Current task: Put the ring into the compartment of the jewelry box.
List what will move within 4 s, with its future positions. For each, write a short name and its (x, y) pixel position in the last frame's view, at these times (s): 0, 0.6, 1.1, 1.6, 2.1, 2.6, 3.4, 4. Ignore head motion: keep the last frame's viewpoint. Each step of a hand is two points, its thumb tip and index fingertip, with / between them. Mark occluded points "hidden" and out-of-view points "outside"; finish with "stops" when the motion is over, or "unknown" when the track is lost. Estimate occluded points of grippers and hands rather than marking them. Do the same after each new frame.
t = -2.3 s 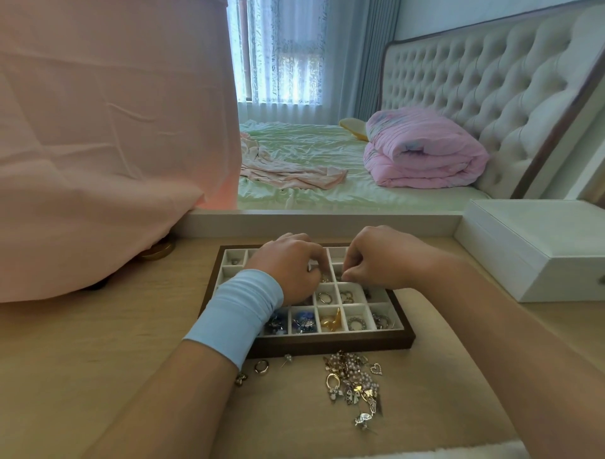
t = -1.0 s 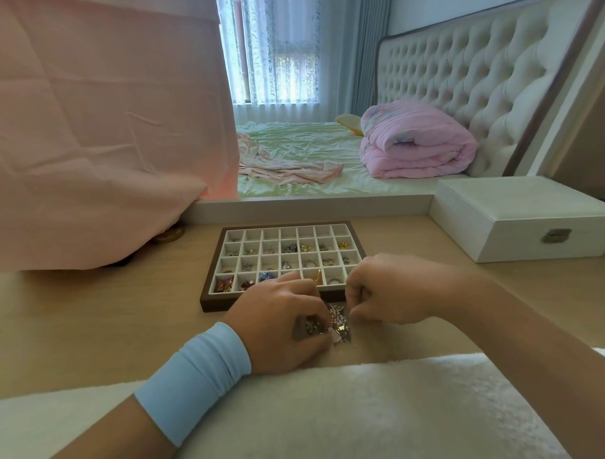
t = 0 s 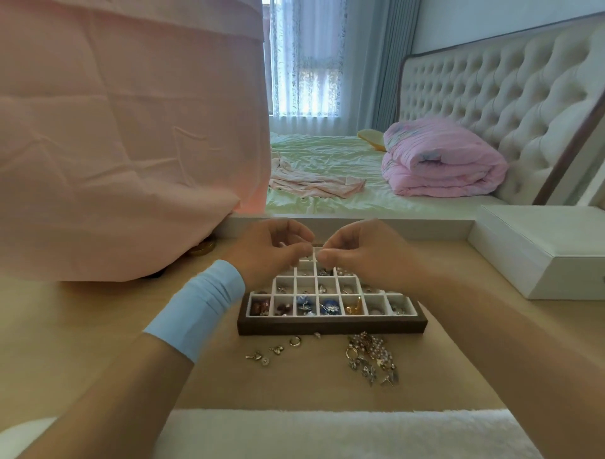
heart-shaped gold ring: (315, 254) (272, 243) (266, 257) stops
tiny metal earring: hidden hidden hidden hidden hidden hidden (383, 345) (360, 311)
left hand: (311, 247)/(314, 241) (269, 244)/(268, 240) (251, 247)/(256, 247) (251, 247)/(268, 251) (278, 246)/(281, 248) (367, 337)/(366, 340) (377, 376)/(379, 362) (351, 311)/(354, 299)
right hand: (313, 253)/(319, 260) (269, 236)/(273, 240) (260, 254)/(268, 254) (276, 246)/(263, 257) (299, 247)/(288, 255) (397, 364)/(382, 361) (382, 340)/(380, 342) (355, 303)/(366, 324)

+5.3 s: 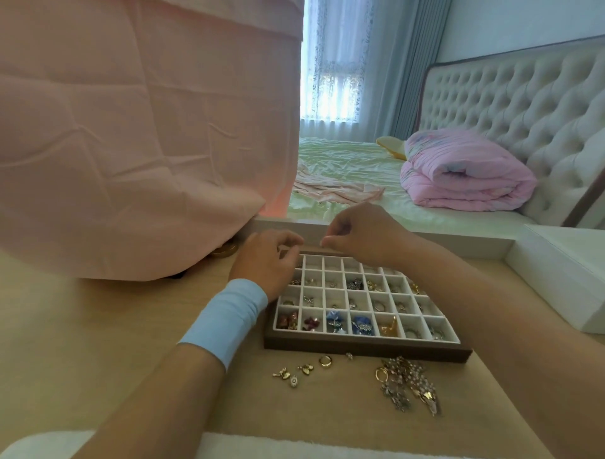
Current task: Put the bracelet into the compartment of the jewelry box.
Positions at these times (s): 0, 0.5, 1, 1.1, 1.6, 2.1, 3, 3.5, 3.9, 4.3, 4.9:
tiny metal earring: (321, 246) (310, 262) (310, 264) stops
small gold bow brooch: (306, 369) (306, 369) (306, 369) (306, 369) (305, 366) (300, 346) (334, 253) (330, 260) (330, 262) (330, 264) (329, 268)
left hand: (297, 246)/(306, 242) (289, 268)/(295, 244) (292, 263)/(299, 242) (298, 261)/(309, 246) (279, 338)/(288, 341) (289, 360)/(297, 342) (305, 251)/(312, 249) (313, 268)/(315, 248) (313, 268)/(317, 251) (300, 288)/(307, 292) (291, 367)/(292, 354)
right hand: (319, 240)/(325, 244) (307, 256)/(308, 262) (311, 251)/(312, 249) (316, 268)/(316, 270) (300, 360)/(287, 351) (299, 343)/(303, 344) (335, 246)/(334, 250) (325, 257)/(329, 263) (332, 252)/(333, 250) (300, 323)/(296, 327) (281, 360)/(281, 363)

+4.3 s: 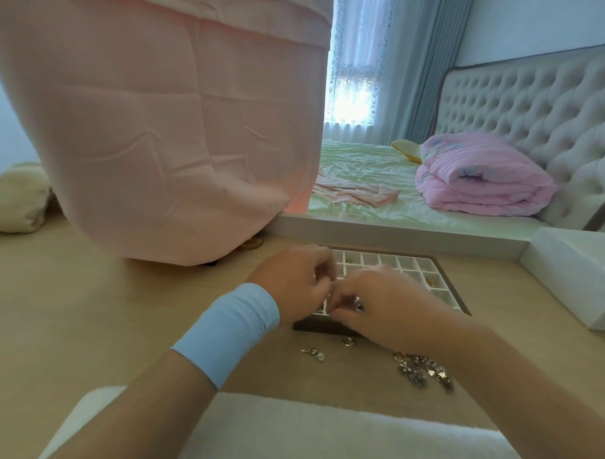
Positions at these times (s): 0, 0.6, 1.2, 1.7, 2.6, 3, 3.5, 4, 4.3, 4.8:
small gold bow brooch: (311, 351) (312, 345) (307, 327) (327, 284) (360, 252) (350, 261) stops
left hand: (328, 276)/(335, 279) (319, 345)/(319, 335) (311, 329)/(312, 330) (325, 287)/(324, 283) (332, 246)/(340, 240) (330, 254)/(339, 244) (328, 251)/(340, 240) (358, 278)/(358, 284) (333, 349)/(330, 342) (338, 351)/(335, 340)
right hand: (328, 307)/(323, 311) (311, 339)/(309, 343) (307, 330)/(302, 324) (323, 287)/(318, 280) (360, 249)/(362, 252) (353, 258)/(357, 262) (353, 248)/(350, 251) (349, 331)/(329, 329) (346, 335)/(327, 332) (323, 353)/(317, 348)

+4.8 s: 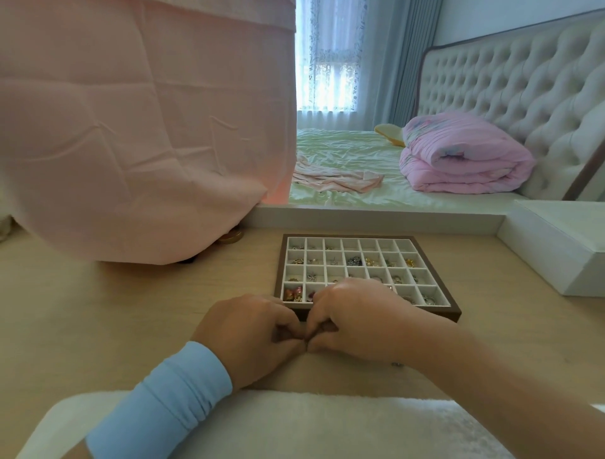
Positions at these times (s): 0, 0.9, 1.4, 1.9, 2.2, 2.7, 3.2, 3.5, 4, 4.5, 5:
small oval white and gold brooch: (306, 343) (341, 240) (349, 240) (348, 244) stops
small pearl stud pin: (349, 324) (349, 324) (349, 324) (349, 324) (349, 324) (344, 321) (338, 318) (340, 287) (348, 258) (363, 233) (348, 244)
left hand: (316, 337)/(314, 326) (327, 238)/(333, 237) (334, 244)/(334, 226) (333, 247)/(330, 228) (338, 241)/(340, 224) (337, 291)/(346, 292) (337, 309)/(340, 305) (333, 286)/(347, 278) (344, 262)/(346, 261) (339, 218)/(348, 214) (314, 238)/(326, 234)
right hand: (302, 340)/(296, 336) (343, 244)/(343, 248) (350, 234)/(349, 239) (342, 239)/(343, 238) (355, 239)/(351, 241) (351, 326)/(329, 330) (356, 322)/(350, 332) (340, 294)/(344, 289) (351, 264)/(348, 265) (364, 229)/(365, 233) (348, 242)/(350, 245)

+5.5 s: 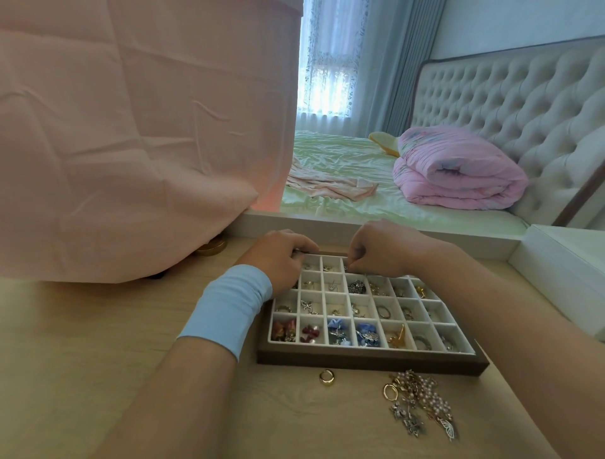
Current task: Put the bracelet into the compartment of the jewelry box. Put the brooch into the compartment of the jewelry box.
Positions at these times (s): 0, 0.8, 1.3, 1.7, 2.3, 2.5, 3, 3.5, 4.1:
pearl bracelet with gold charms: (426, 396) (426, 396) (422, 409) (414, 388) (400, 381) (388, 377) (397, 351) (373, 370) (397, 371)
left hand: (301, 250)/(320, 250) (424, 344)/(420, 343) (412, 412)/(393, 410) (410, 369)/(401, 341) (374, 338)/(386, 350) (374, 332)/(386, 347) (394, 299)/(404, 312) (373, 278)/(379, 293) (416, 336)/(415, 338)
right hand: (347, 265)/(352, 270) (425, 368)/(422, 371) (405, 394)/(393, 390) (408, 351)/(408, 355) (415, 340)/(409, 351) (416, 344)/(413, 357) (393, 376)/(385, 378) (437, 303)/(432, 327) (411, 274)/(411, 291)

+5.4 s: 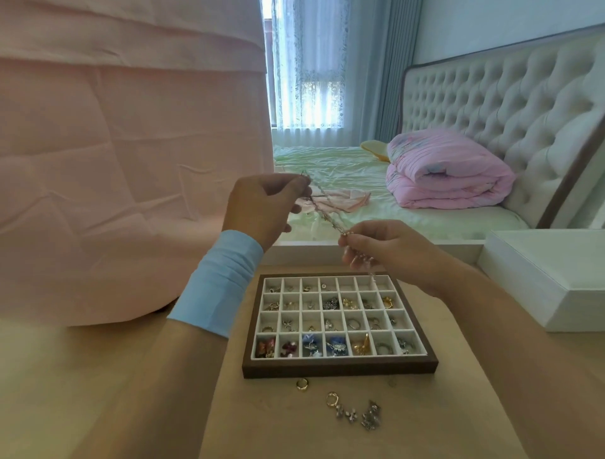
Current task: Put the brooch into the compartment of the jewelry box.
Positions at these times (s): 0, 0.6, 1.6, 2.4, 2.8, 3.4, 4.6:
brown jewelry tray with white compartments: (334, 322) (334, 322) (334, 322) (334, 322) (334, 322) (325, 339) (324, 341)
pearl bracelet with gold charms: (339, 229) (338, 246) (345, 272) (346, 283) (345, 286) (339, 300) (339, 300)
left hand: (304, 177)/(309, 181) (321, 208)/(326, 213) (345, 253)/(347, 249) (345, 280)/(342, 278) (350, 293)/(345, 269) (334, 294)/(331, 262) (355, 384)/(372, 370)
right hand: (347, 239)/(339, 249) (337, 249)/(338, 255) (342, 259)/(344, 264) (349, 276)/(346, 280) (345, 279)/(340, 280) (348, 294)/(340, 285) (405, 409)/(393, 409)

